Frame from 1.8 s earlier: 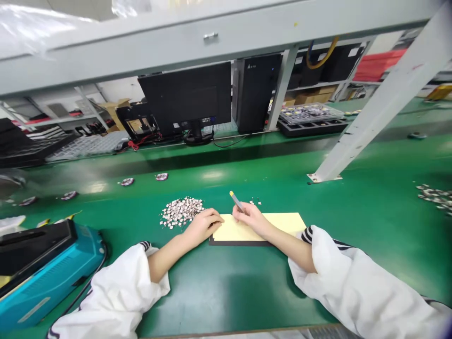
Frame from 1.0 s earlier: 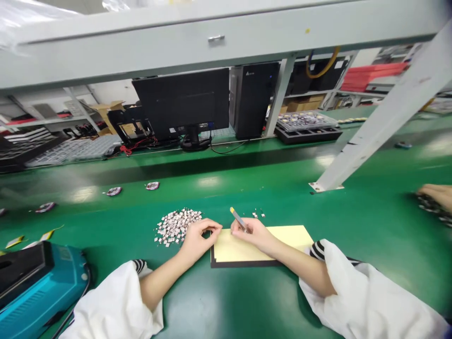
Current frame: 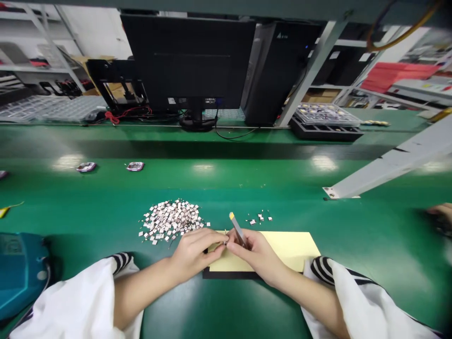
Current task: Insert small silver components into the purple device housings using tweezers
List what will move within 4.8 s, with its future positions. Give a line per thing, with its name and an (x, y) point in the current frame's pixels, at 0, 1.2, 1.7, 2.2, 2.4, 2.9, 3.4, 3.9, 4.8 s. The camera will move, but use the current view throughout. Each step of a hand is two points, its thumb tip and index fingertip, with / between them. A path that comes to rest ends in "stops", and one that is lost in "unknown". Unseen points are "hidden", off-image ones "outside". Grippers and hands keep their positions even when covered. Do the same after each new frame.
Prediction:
metal tweezers with yellow end: (238, 229) (244, 218) (245, 227) (245, 224) (245, 223) (245, 221) (250, 210) (233, 255) (219, 273)
yellow backing sheet with black adhesive pads: (261, 254) (261, 254) (261, 254) (261, 254) (261, 254) (261, 254) (261, 254) (261, 254) (277, 261)
left hand: (224, 244)/(228, 240) (226, 245)/(227, 240) (226, 245)/(225, 240) (225, 241)/(225, 238) (226, 244)/(225, 240) (226, 246)/(228, 242) (195, 205)/(196, 203) (202, 208)/(202, 212) (217, 224)/(222, 223)
right hand: (227, 240)/(232, 248) (231, 241)/(236, 242) (228, 242)/(229, 245) (229, 242)/(227, 242) (229, 241)/(229, 243) (230, 238)/(230, 238) (250, 217)/(254, 222) (241, 245)/(226, 248) (225, 277)/(225, 266)

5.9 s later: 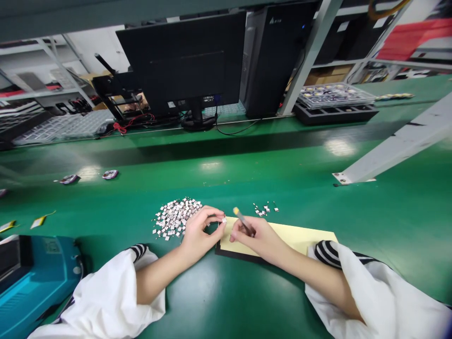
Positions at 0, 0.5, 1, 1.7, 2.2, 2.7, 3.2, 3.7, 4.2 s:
metal tweezers with yellow end: (244, 221) (248, 217) (247, 215) (250, 215) (253, 205) (236, 253) (226, 281) (221, 287) (224, 279)
yellow backing sheet with black adhesive pads: (278, 243) (278, 244) (278, 244) (278, 244) (278, 244) (281, 249) (282, 247) (285, 258) (285, 257)
small silver wired component: (224, 220) (229, 223) (229, 222) (232, 229) (241, 218) (249, 209) stops
small silver wired component: hidden hidden hidden hidden hidden hidden (233, 226) (238, 237) (237, 237)
left hand: (223, 223)/(224, 216) (227, 228)/(227, 219) (227, 226)/(229, 219) (230, 231)/(229, 224) (215, 219)/(219, 212) (215, 217)/(214, 218) (230, 229)/(236, 227) (233, 241)/(244, 240) (235, 240)/(245, 240)
right hand: (231, 233)/(234, 239) (232, 226)/(233, 231) (232, 225)/(232, 230) (234, 227)/(241, 234) (243, 217)/(245, 218) (240, 274)/(245, 259) (233, 281)/(234, 272) (233, 276)/(233, 277) (232, 280)/(232, 265)

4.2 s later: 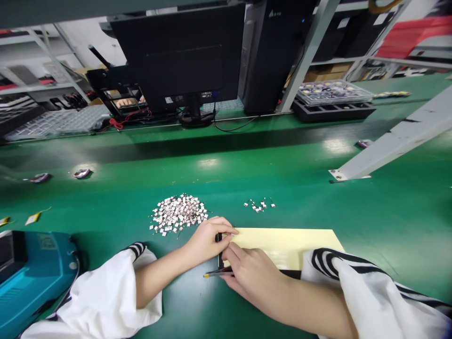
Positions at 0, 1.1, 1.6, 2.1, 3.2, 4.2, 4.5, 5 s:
metal tweezers with yellow end: (220, 273) (218, 272) (231, 230) (242, 213) (245, 207) (237, 230) (227, 231) (222, 234)
yellow backing sheet with black adhesive pads: (280, 251) (279, 252) (275, 239) (277, 240) (277, 240) (277, 240) (282, 241) (281, 241)
small silver wired component: (234, 233) (233, 233) (230, 229) (226, 225) (227, 225) hidden hidden hidden
left hand: (231, 235)/(241, 235) (232, 236)/(240, 235) (226, 229)/(235, 228) (227, 228)/(229, 222) (226, 228)/(224, 218) (207, 220)/(205, 220) (211, 221)/(209, 222) (215, 207)/(214, 208)
right hand: (227, 274)/(228, 260) (228, 273)/(227, 268) (234, 247)/(233, 251) (229, 224)/(232, 232) (230, 224)/(243, 227) (240, 243)/(248, 239) (225, 236)/(229, 231) (224, 240)/(223, 222)

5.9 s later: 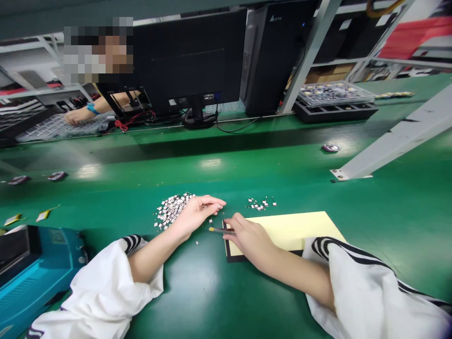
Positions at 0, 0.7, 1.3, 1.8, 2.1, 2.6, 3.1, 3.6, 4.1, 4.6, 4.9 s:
metal tweezers with yellow end: (223, 231) (224, 230) (224, 230) (225, 226) (226, 227) (245, 205) (247, 207) (251, 213) (249, 217) stops
small silver wired component: (222, 205) (217, 200) (217, 202) (214, 200) (214, 201) (216, 202) (227, 217) (230, 218) stops
left hand: (221, 206)/(226, 206) (219, 203)/(218, 199) (218, 203)/(220, 201) (214, 202)/(216, 201) (214, 202)/(216, 201) (216, 205)/(219, 204) (225, 220)/(226, 216) (227, 221)/(232, 220) stops
right hand: (226, 236)/(225, 224) (227, 236)/(226, 222) (226, 235)/(225, 224) (226, 236)/(225, 221) (227, 235)/(225, 223) (230, 217)/(231, 220) (230, 217)/(229, 219) (232, 218)/(233, 219) (233, 218)/(234, 220) stops

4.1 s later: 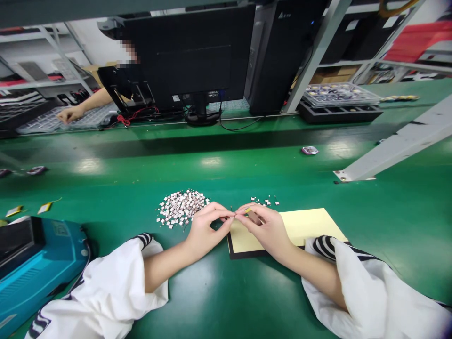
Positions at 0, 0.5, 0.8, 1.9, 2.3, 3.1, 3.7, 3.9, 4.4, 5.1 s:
metal tweezers with yellow end: (253, 215) (253, 216) (253, 215) (253, 211) (251, 210) (257, 205) (255, 205) (253, 206) (256, 204) (246, 207)
left hand: (231, 219)/(237, 216) (230, 219)/(236, 217) (230, 219)/(236, 217) (230, 219)/(228, 222) (233, 222)/(229, 226) (231, 223)/(222, 226) (231, 222)/(224, 224) (231, 222)/(226, 222) (235, 221)/(232, 216) (212, 219)/(212, 220)
right hand: (237, 215)/(238, 218) (237, 216)/(239, 219) (236, 216)/(239, 220) (234, 218)/(234, 221) (235, 222)/(236, 223) (238, 218)/(247, 223) (235, 215)/(238, 215) (234, 217)/(238, 217) (235, 215)/(241, 216) (248, 208)/(250, 211)

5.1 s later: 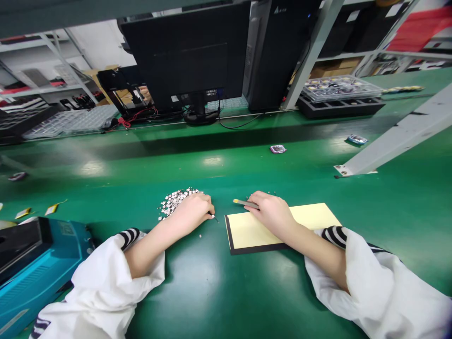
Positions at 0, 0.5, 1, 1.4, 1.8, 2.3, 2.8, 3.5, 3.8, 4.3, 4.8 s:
metal tweezers with yellow end: (246, 203) (238, 226) (233, 225) (232, 226) (230, 225) (234, 218) (256, 203) stops
small silver wired component: (213, 217) (216, 212) (228, 211) (223, 199) (225, 197) (220, 198) (232, 211) stops
left hand: (212, 217)/(212, 217) (214, 212)/(214, 215) (228, 212)/(229, 211) (224, 202)/(226, 196) (224, 201)/(228, 197) (219, 202)/(222, 195) (231, 213)/(232, 210) (231, 212)/(232, 207) (231, 211)/(230, 207) (232, 212)/(231, 208) (233, 214)/(232, 214)
right hand: (248, 205)/(250, 208) (235, 232)/(241, 227) (232, 227)/(231, 217) (235, 227)/(233, 215) (241, 225)/(232, 217) (234, 222)/(235, 222) (236, 213)/(239, 217) (236, 212)/(238, 215) (236, 211)/(237, 214) (235, 211)/(236, 215) (235, 212)/(240, 216)

